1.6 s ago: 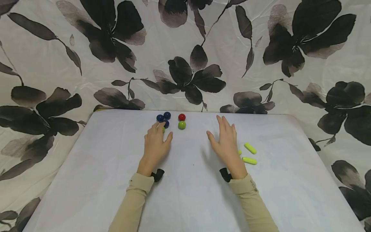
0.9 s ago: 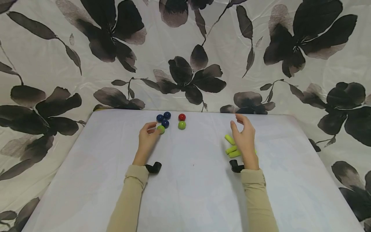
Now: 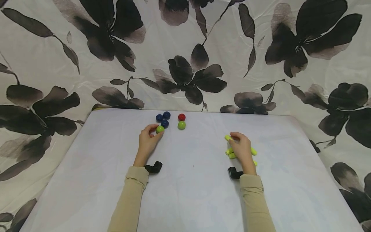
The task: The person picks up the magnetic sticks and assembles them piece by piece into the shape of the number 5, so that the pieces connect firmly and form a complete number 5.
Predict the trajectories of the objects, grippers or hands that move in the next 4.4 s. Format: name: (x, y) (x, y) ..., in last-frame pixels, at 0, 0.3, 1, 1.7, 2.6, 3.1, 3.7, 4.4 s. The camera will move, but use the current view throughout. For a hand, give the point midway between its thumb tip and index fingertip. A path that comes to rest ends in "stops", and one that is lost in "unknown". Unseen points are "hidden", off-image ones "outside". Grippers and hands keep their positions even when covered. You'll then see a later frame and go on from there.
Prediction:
green magnetic ball: (160, 130) (162, 131) (181, 142) (184, 144) stops
lime magnetic stick: (230, 139) (230, 139) (230, 139) (230, 139) (230, 141) (230, 138) (223, 129) (202, 134)
left hand: (156, 129) (158, 131) (176, 142) (180, 144) stops
right hand: (224, 136) (224, 136) (224, 136) (223, 136) (225, 137) (224, 135) (216, 127) (195, 132)

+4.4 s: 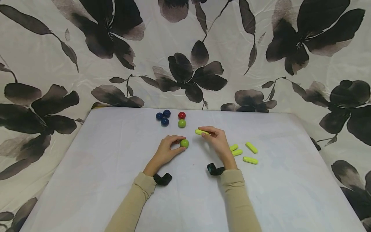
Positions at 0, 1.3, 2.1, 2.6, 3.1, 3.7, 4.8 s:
green magnetic ball: (182, 123) (182, 123) (182, 123) (182, 123) (182, 123) (181, 123) (192, 123)
lime magnetic stick: (202, 133) (195, 143) stops
right hand: (195, 130) (192, 140) (191, 142) (191, 139) (186, 126) (177, 124) (185, 123)

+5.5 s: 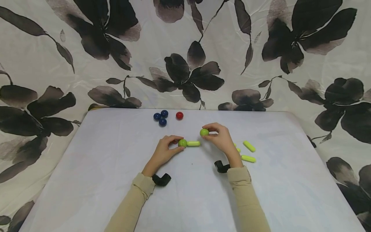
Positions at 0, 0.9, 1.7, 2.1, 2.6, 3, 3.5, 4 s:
green magnetic ball: (204, 133) (205, 143) stops
right hand: (197, 131) (197, 143) (195, 144) (195, 144) (196, 144) (202, 140) (224, 140) (223, 147)

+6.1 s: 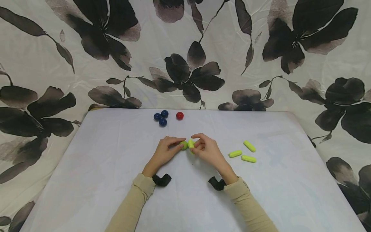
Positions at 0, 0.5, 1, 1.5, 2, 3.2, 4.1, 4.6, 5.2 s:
lime magnetic stick: (191, 146) (184, 156) stops
left hand: (179, 142) (180, 142) (179, 142) (180, 142) (179, 142) (178, 141) (176, 140) (162, 125) (160, 123)
right hand: (185, 143) (180, 148) (179, 147) (186, 139) (197, 141) stops

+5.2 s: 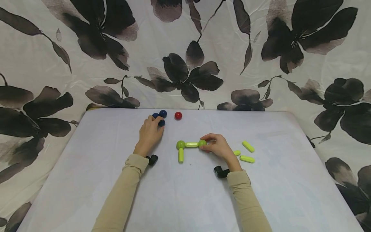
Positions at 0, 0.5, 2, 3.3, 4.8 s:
green magnetic ball: (180, 145) (180, 145) (180, 145) (180, 145) (182, 137)
lime magnetic stick: (181, 155) (181, 155) (181, 155) (181, 155) (182, 146)
blue magnetic ball: (161, 123) (161, 124) (165, 159) (180, 166) (181, 157)
left hand: (159, 123) (159, 123) (163, 159) (177, 163) (179, 156)

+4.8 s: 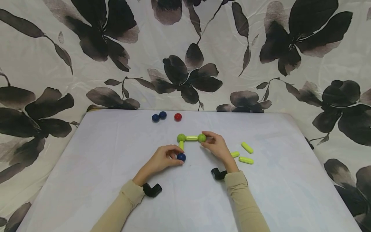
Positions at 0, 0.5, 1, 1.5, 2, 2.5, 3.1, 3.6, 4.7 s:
lime magnetic stick: (181, 147) (181, 141) stops
blue magnetic ball: (181, 157) (181, 151) stops
lime magnetic stick: (235, 155) (235, 155) (235, 155) (235, 155) (235, 155) (235, 155) (235, 155) (232, 155) (222, 148)
left hand: (178, 157) (177, 150) stops
right hand: (196, 137) (197, 135) (197, 135) (197, 135) (197, 135) (200, 133) (220, 137) (225, 155) (214, 149)

